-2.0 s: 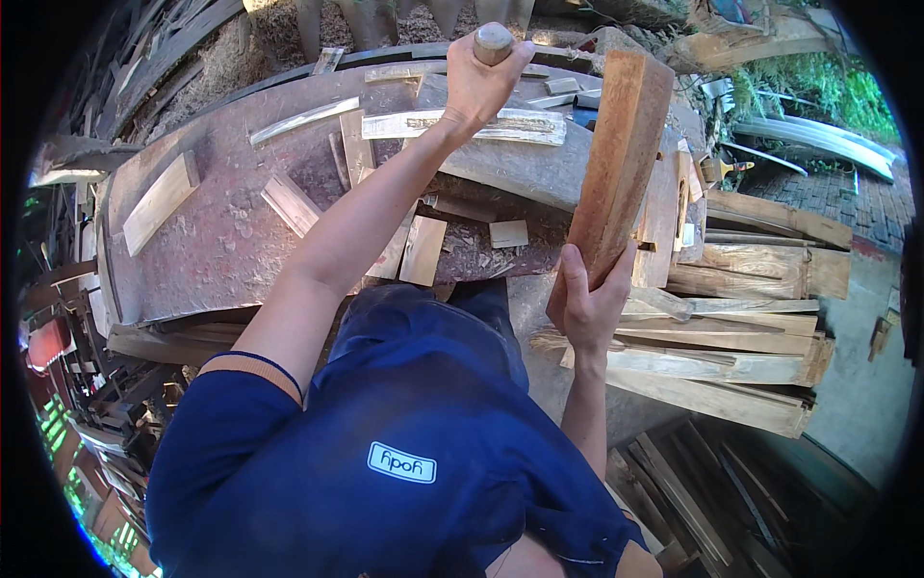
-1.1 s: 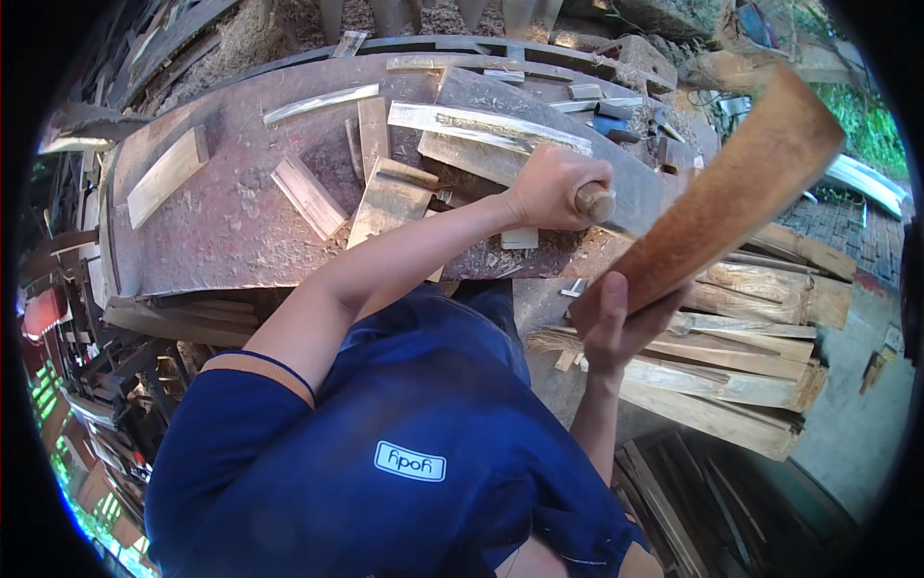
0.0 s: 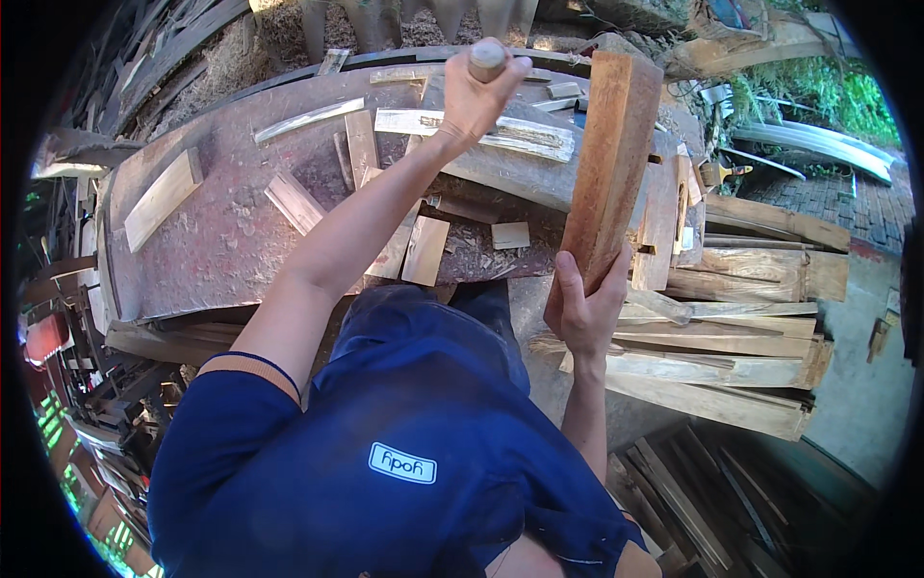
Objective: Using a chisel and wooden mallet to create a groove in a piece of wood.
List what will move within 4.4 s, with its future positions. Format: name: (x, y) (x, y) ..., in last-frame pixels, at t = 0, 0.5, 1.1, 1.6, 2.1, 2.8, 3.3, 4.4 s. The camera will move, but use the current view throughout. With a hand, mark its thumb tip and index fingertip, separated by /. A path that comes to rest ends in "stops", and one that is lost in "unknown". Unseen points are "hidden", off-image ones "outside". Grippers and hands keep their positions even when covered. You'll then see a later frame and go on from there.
wooden-handled chisel: (488, 64) (507, 74) (523, 93) (569, 158) (453, 68) (537, 105) (531, 149) (537, 119)
brown wooden block mallet: (606, 181) (623, 169) (679, 148) (635, 150) (596, 166) (714, 178) (569, 140) (686, 142)
left hand: (525, 61)/(513, 73) (544, 76)/(526, 83) (556, 89)/(537, 93) (582, 167)/(574, 147) (470, 21)/(465, 37) (564, 108)/(545, 105) (565, 150)/(559, 132) (564, 124)/(545, 110)
right hand: (563, 253)/(603, 236) (576, 242)/(611, 227) (611, 224)/(658, 197) (579, 245)/(623, 226) (558, 245)/(594, 226) (602, 238)/(662, 212) (540, 228)/(586, 202) (580, 228)/(634, 197)

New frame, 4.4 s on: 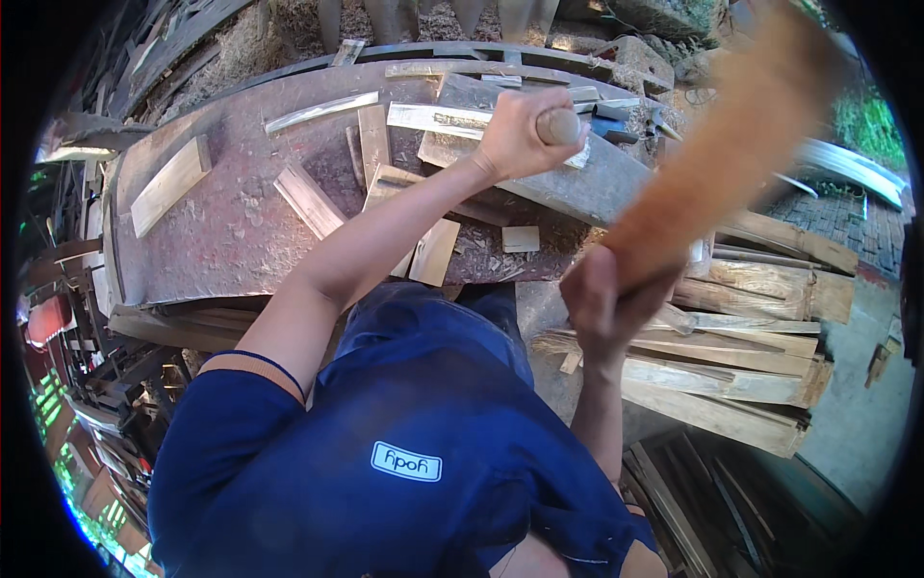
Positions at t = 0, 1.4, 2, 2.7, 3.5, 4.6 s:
wooden-handled chisel: (556, 127) (593, 99) (601, 173) (585, 94) (614, 212) (607, 161)
brown wooden block mallet: (707, 166) (662, 204) (643, 167) (654, 208) (713, 231) (740, 259)
left hand: (583, 135)/(565, 119) (631, 113)/(609, 110) (631, 185)/(630, 167) (617, 110)/(600, 114) (621, 229)/(635, 202) (628, 174)/(614, 157)
right hand: (593, 247)/(650, 216) (620, 256)/(649, 239) (602, 254)/(643, 234) (608, 267)/(635, 246) (616, 286)/(662, 267) (638, 297)/(683, 269)

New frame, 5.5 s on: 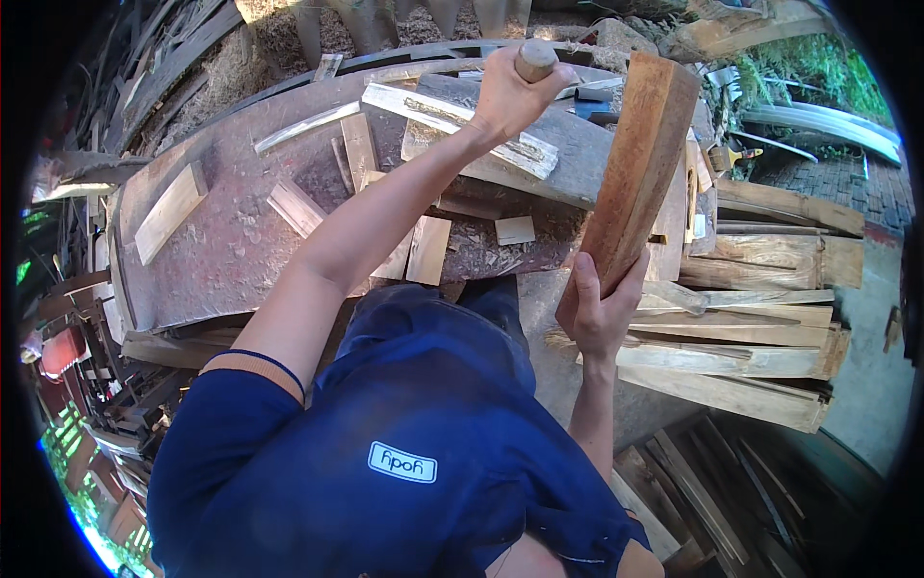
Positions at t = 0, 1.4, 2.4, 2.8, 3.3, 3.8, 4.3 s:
wooden-handled chisel: (534, 66) (466, 88) (590, 183) (548, 76) (576, 107) (611, 201) (529, 78)
brown wooden block mallet: (635, 185) (618, 190) (679, 181) (645, 189) (657, 192) (722, 233) (655, 200)
left hand: (569, 74)/(551, 83) (474, 31)/(471, 42) (599, 200)/(598, 174) (587, 95)/(572, 94) (606, 121)/(588, 115) (617, 216)/(617, 188) (568, 66)/(557, 73)
right hand: (583, 254)/(617, 238) (576, 256)/(617, 234) (596, 263)/(646, 238) (592, 256)/(630, 239) (607, 263)/(641, 241) (620, 283)/(672, 256) (600, 262)/(633, 244)

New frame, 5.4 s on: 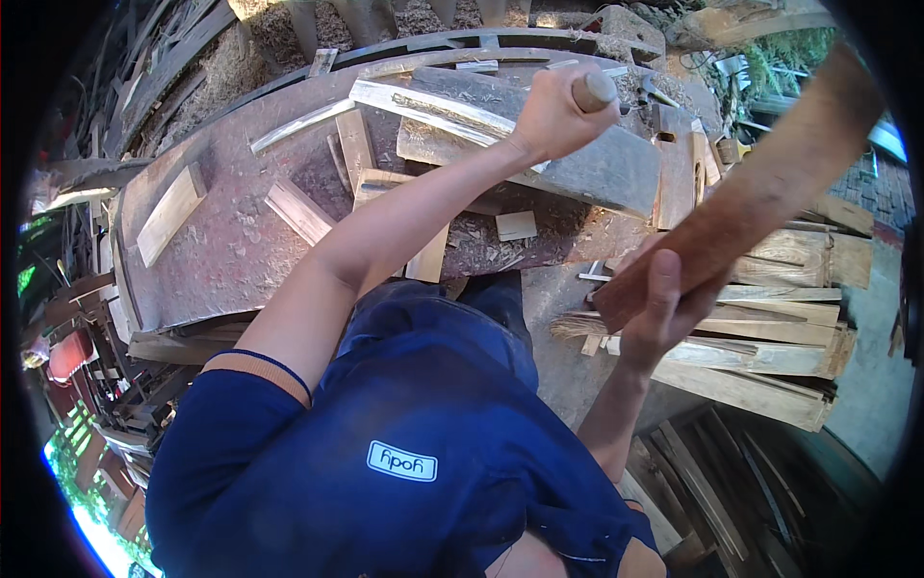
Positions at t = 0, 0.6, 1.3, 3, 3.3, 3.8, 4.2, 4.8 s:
wooden-handled chisel: (591, 94) (558, 71) (563, 96) (576, 127) (593, 176) (486, 62) (520, 67) (599, 173)
brown wooden block mallet: (742, 207) (626, 157) (659, 183) (753, 252) (700, 175) (632, 187) (632, 181) (701, 185)
left hand: (617, 106)/(602, 101) (593, 85)/(583, 78) (588, 101)/(575, 98) (598, 124)/(582, 118) (606, 188)/(597, 164) (516, 34)/(508, 44) (557, 69)/(545, 77) (609, 186)/(611, 159)
right hand: (663, 251)/(703, 218) (592, 234)/(628, 212) (599, 260)/(639, 234) (624, 287)/(684, 255) (574, 265)/(644, 237) (580, 256)/(625, 234) (581, 258)/(618, 236) (585, 255)/(641, 233)

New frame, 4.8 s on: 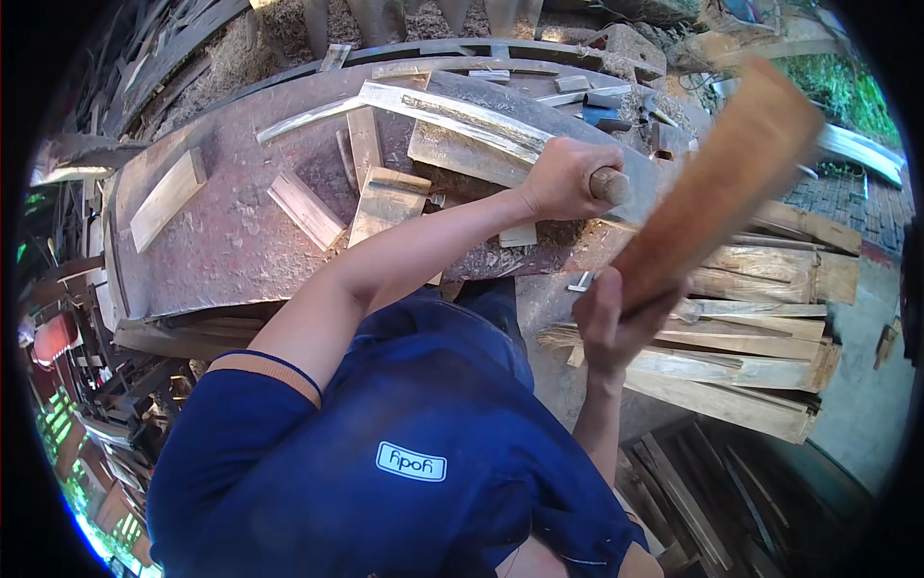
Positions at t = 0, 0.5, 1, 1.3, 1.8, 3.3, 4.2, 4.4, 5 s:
wooden-handled chisel: (605, 184) (489, 81) (553, 77) (618, 146) (579, 104) (508, 86) (580, 151) (578, 175) (519, 75)
brown wooden block mallet: (702, 197) (639, 193) (650, 206) (741, 230) (625, 169) (631, 187) (725, 231) (618, 188) (638, 212)
left hand: (613, 196)/(617, 171) (498, 27)/(492, 40) (582, 82)/(569, 88) (631, 154)/(624, 135) (610, 117)/(597, 114) (536, 66)/(531, 77) (605, 158)/(589, 149) (603, 192)/(602, 164) (559, 62)/(549, 73)
right hand: (595, 258)/(645, 240) (595, 256)/(627, 234) (602, 265)/(630, 245) (640, 283)/(687, 252) (585, 247)/(624, 226) (581, 261)/(623, 237) (611, 291)/(668, 255) (571, 282)/(621, 257) (591, 274)/(626, 250)

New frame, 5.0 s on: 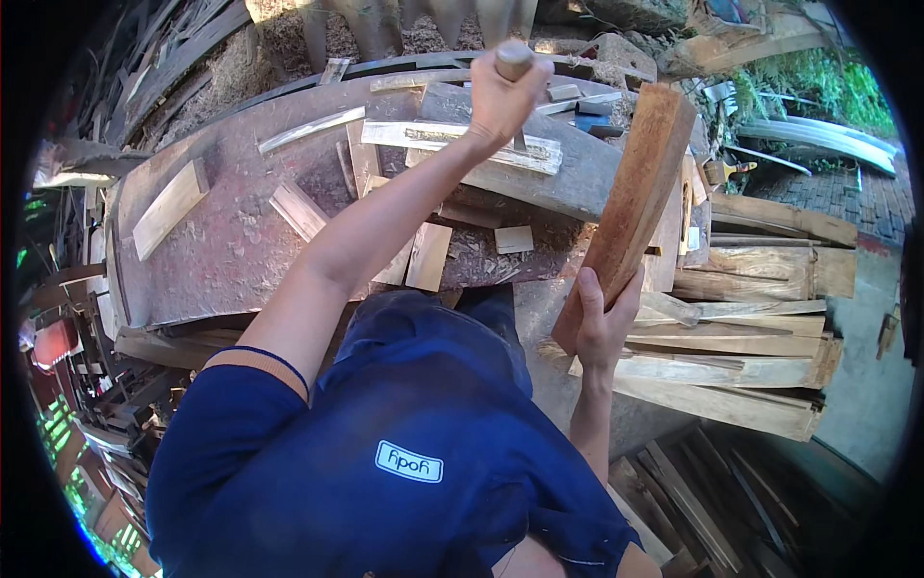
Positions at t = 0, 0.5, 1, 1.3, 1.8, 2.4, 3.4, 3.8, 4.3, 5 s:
wooden-handled chisel: (514, 81) (560, 121) (568, 177) (553, 67) (511, 73) (596, 163) (488, 67) (558, 133) (563, 175) (463, 77)
brown wooden block mallet: (632, 210) (736, 244) (606, 165) (642, 199) (627, 207) (653, 162) (621, 188) (706, 207) (599, 168) (595, 187)
left hand: (552, 67)/(542, 78) (587, 125)/(571, 122) (599, 183)/(599, 160) (586, 79)/(574, 77) (542, 56)/(534, 66) (609, 171)/(604, 151) (520, 50)/(511, 60) (576, 129)/(566, 122) (590, 182)/(585, 162) (477, 36)/(469, 47)
right hand: (588, 270)/(622, 248) (613, 280)/(665, 248) (569, 253)/(614, 231) (595, 262)/(628, 244) (584, 270)/(609, 250) (598, 262)/(647, 230) (575, 258)/(603, 231) (611, 275)/(649, 239) (565, 264)/(618, 241) (557, 257)/(596, 238)

